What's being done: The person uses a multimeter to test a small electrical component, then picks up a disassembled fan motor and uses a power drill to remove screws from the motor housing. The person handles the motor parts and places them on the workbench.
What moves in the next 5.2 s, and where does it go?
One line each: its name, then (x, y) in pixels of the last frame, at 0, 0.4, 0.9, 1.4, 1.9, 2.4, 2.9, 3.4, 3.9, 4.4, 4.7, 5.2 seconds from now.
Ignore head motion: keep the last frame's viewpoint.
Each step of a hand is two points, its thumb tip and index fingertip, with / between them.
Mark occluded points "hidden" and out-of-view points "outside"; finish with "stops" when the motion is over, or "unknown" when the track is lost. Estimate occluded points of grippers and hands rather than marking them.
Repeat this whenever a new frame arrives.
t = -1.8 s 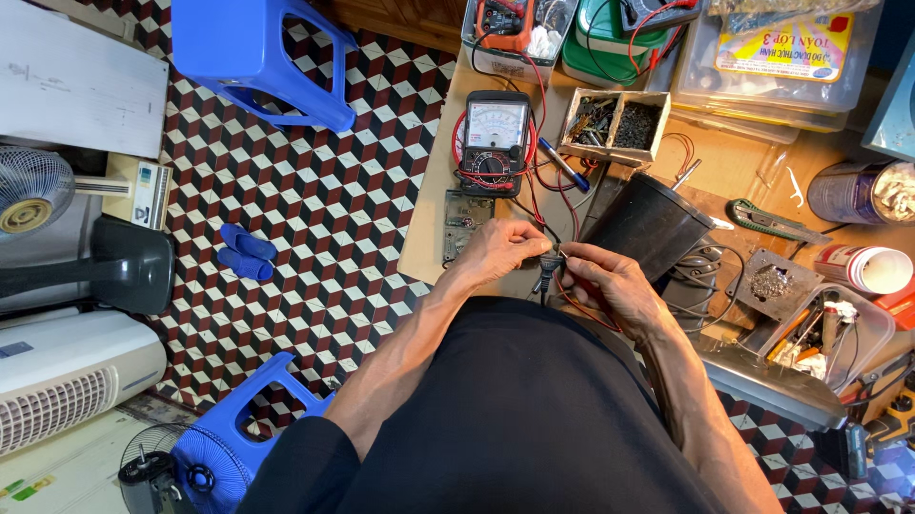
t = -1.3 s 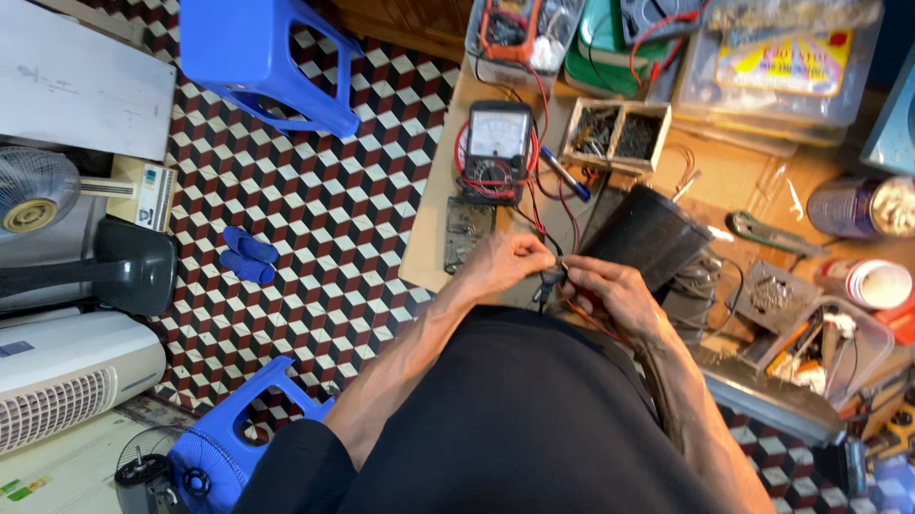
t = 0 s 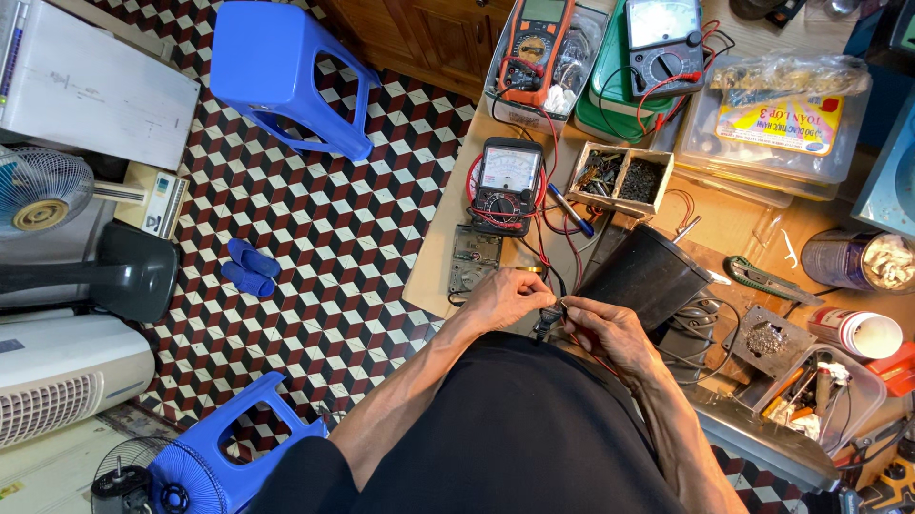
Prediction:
black power plug: (548, 317) (534, 294) (492, 283) (488, 276) (489, 279) (493, 279) (496, 279) (499, 282) (503, 290) (499, 293) (493, 292) (513, 305)
red multimeter probe: (575, 328) (556, 308) (536, 261) (536, 261) (536, 261) (536, 261) (536, 261) (536, 261) (536, 261) (536, 261) (536, 261) (549, 282)
left hand: (552, 301)/(546, 298) (527, 276)/(526, 274) (481, 271)/(484, 275) (477, 261)/(481, 266) (478, 267)/(482, 272) (482, 266)/(487, 274) (484, 267)/(489, 274) (487, 269)/(491, 275) (491, 274)/(495, 280) (486, 278)/(490, 283) (481, 277)/(486, 282) (506, 289)/(510, 290)
right hand: (575, 311)/(565, 300) (562, 275)/(553, 287) (534, 189)/(542, 196) (512, 188)/(530, 185) (512, 182)/(529, 177) (512, 179)/(527, 177) (514, 180)/(524, 174) (514, 181)/(523, 176) (493, 180)/(506, 189) (484, 188)/(499, 187) (509, 170)/(517, 185) (561, 249)/(546, 257)

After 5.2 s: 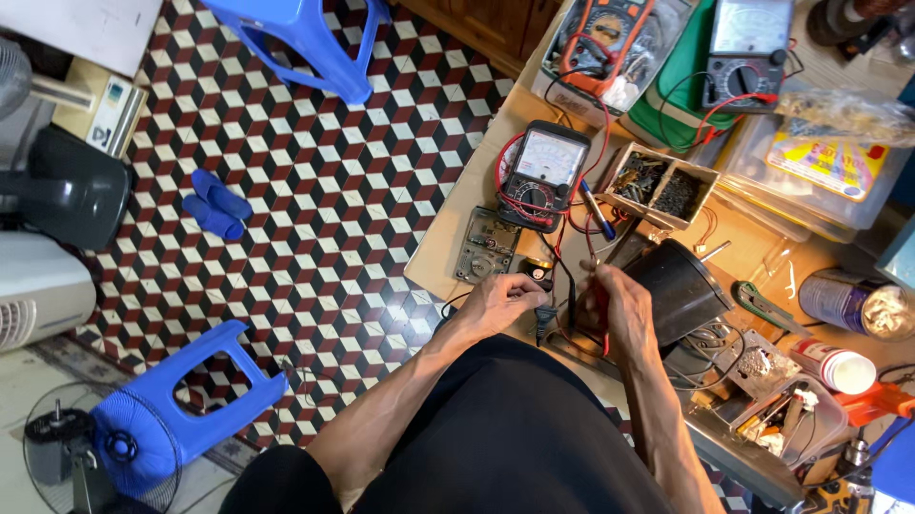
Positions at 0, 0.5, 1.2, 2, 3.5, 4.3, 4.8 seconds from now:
black power plug: (545, 316) (557, 318) (554, 312) (565, 319) (545, 290) (699, 423) outside
red multimeter probe: (600, 307) (611, 342) (590, 337) (601, 339) (602, 333) (672, 394) (672, 394)
left hand: (542, 299)/(541, 298) (558, 300)/(552, 299) (557, 293)/(551, 292) (569, 301)/(560, 300) (535, 258)/(542, 254) outside outside
right hand: (606, 268)/(584, 271) (604, 300)/(587, 296) (579, 307)/(567, 297) (586, 309)/(574, 301) (598, 297)/(591, 285) (631, 364)/(625, 351) (661, 413)/(654, 400)

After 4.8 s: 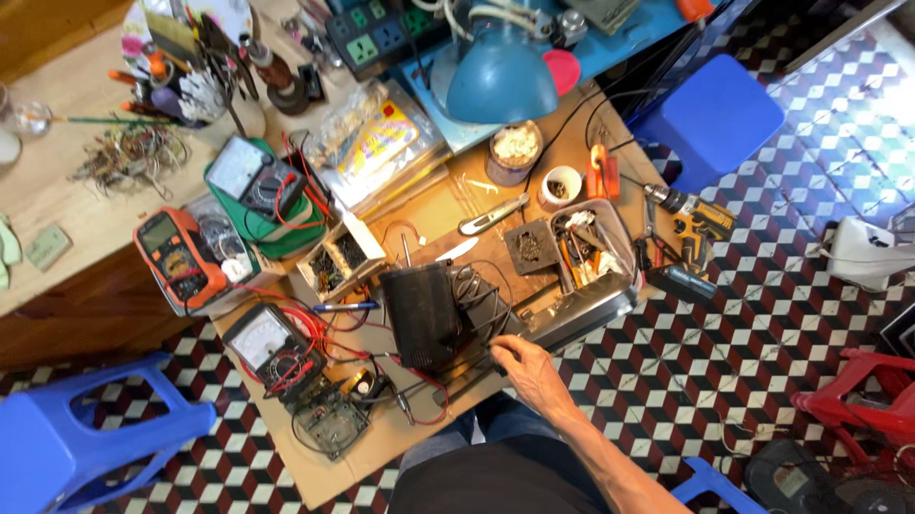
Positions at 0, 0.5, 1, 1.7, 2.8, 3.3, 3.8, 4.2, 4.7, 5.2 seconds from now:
black fan motor with stand: (423, 313) (423, 313) (446, 288) (439, 270) (433, 284) (436, 305) (419, 342) (405, 364) (577, 272) (483, 233)
blue solder spool: hidden hidden hidden hidden hidden hidden (467, 298) (467, 298) (479, 299) (394, 203)
left hand: outside (432, 355)/(442, 364) (466, 319)/(402, 318) (468, 368)/(450, 370) (393, 288)/(395, 298) (377, 280)/(408, 276) (367, 343)/(397, 322) (339, 332)/(382, 318) (491, 316)/(487, 284) (408, 200)/(382, 187)
right hand: (496, 349)/(493, 343) (561, 301)/(556, 295) (563, 274)/(553, 259) (483, 250)/(473, 230) (462, 278)/(466, 256) (466, 301)/(472, 283) (486, 351)/(482, 322) (476, 386)/(475, 348) (598, 348)/(634, 331) (514, 285)/(536, 267)

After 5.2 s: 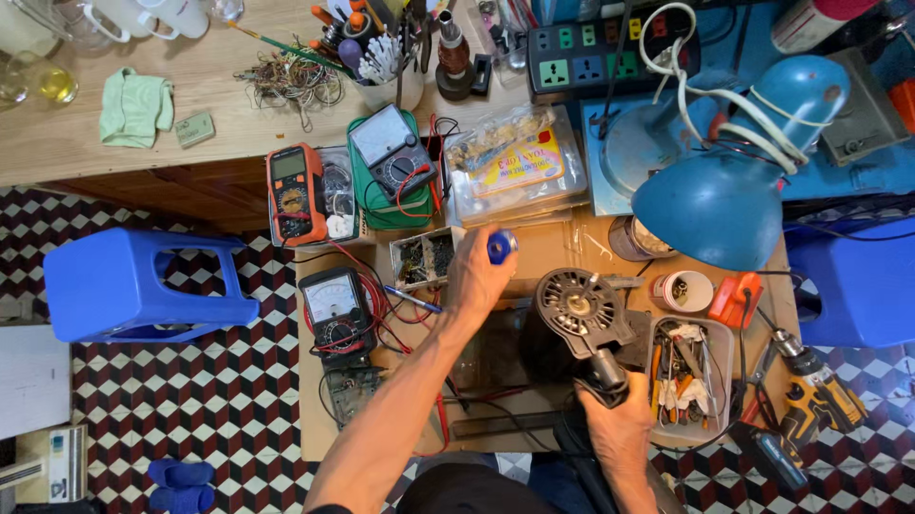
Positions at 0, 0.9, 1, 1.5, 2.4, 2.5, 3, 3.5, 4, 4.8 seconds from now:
black fan motor with stand: (575, 317) (551, 353) (548, 354) (543, 357) (562, 338) (563, 330) (566, 317) (538, 352) (530, 330) (540, 338)
red multimeter probe: (442, 417) (442, 417) (442, 417) (442, 417) (442, 417) (443, 488) (414, 459) (413, 461) (413, 461) hidden
blue solder spool: (500, 247) (520, 187) stops
flat dark metal file: (500, 424) (500, 424) (500, 424) (500, 424) (523, 459) (508, 458) (438, 449) (390, 453) stops
left hand: (516, 250)/(496, 224) (521, 228)/(500, 196) (496, 285)/(480, 260) (585, 407)/(535, 367) (479, 468)/(489, 441) (462, 467)/(470, 443) (397, 442)/(399, 425) (571, 416)/(492, 364) (518, 382)/(486, 355) (499, 390)/(479, 341)
right hand: (582, 388)/(614, 379) (554, 418)/(590, 390) (552, 421)/(587, 393) (552, 433)/(583, 394) outside outside outside outside outside (653, 437)/(641, 438)

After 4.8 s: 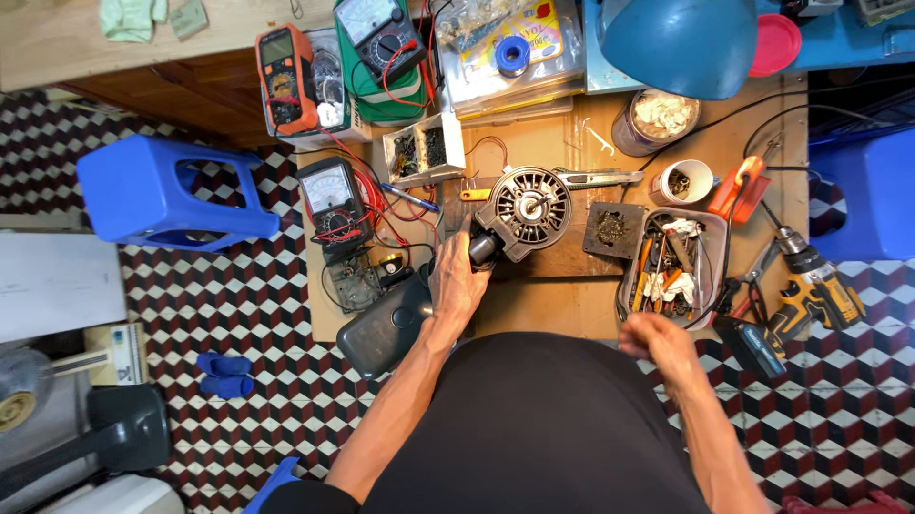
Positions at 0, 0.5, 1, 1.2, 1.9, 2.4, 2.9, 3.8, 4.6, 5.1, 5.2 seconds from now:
black fan motor with stand: (525, 214) (526, 215) (507, 223) (519, 220) (526, 210) (466, 200) (478, 263) (578, 230) (572, 219) (587, 217) (588, 214)
purple tin can with white stuffing: (655, 120) (655, 120) (655, 120) (655, 120) (645, 121) (647, 151) (553, 222) (534, 212) hidden hidden hidden
left hand: (484, 264)/(465, 215) (529, 270)/(477, 190) (496, 281)/(456, 240) (491, 269)/(463, 235) (493, 254)/(470, 203) (433, 244)/(436, 229) (431, 280)/(460, 286) (520, 254)/(538, 276) (588, 260)/(527, 179) (589, 260)/(535, 174) (590, 259)/(534, 174)
right hand: (628, 309)/(619, 314) (621, 268)/(611, 269) (627, 297)/(618, 295) (594, 254)/(586, 251) (664, 115)/(653, 128) (651, 169)/(646, 168) (581, 237)/(599, 228) (613, 185)/(608, 173) (678, 220)/(657, 201) (788, 292)/(794, 296) (781, 285)/(785, 289)

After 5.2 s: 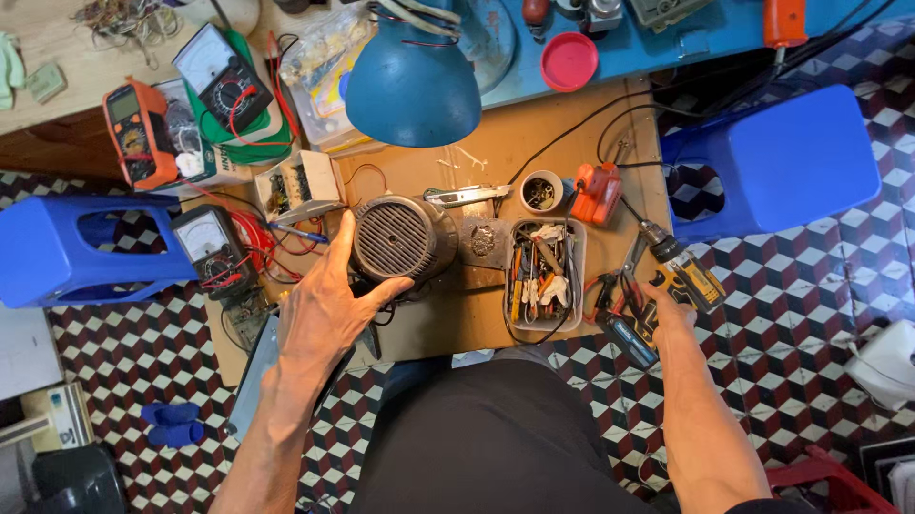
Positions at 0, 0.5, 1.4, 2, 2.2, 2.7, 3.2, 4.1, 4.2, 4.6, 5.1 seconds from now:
black fan motor with stand: (400, 241) (406, 229) (414, 225) (408, 233) (407, 232) (406, 230) (411, 228) (409, 230) (409, 230) (408, 232) (390, 251)
yellow and black cordless drill: (683, 278) (804, 355) (693, 270) (537, 233) (491, 212) (503, 201) (503, 207) (505, 214) (502, 215) (571, 228) (806, 432)
left hand: (406, 285)/(342, 210) (418, 273)/(360, 189) (436, 278)/(373, 167) (429, 286)/(369, 174) (429, 287)/(368, 176) (428, 285)/(368, 172) (433, 284)/(376, 170) (429, 284)/(373, 172) (428, 284)/(372, 173) (425, 286)/(368, 173) (401, 299)/(354, 189)
right hand: (639, 274)/(646, 276) (755, 353)/(758, 349) (628, 334)/(650, 297) (449, 293)/(437, 238) (402, 289)/(378, 232) (427, 290)/(406, 234) (424, 293)/(398, 239) (421, 294)/(429, 238) (413, 296)/(421, 237) (473, 304)/(471, 237) (780, 408)/(784, 388)

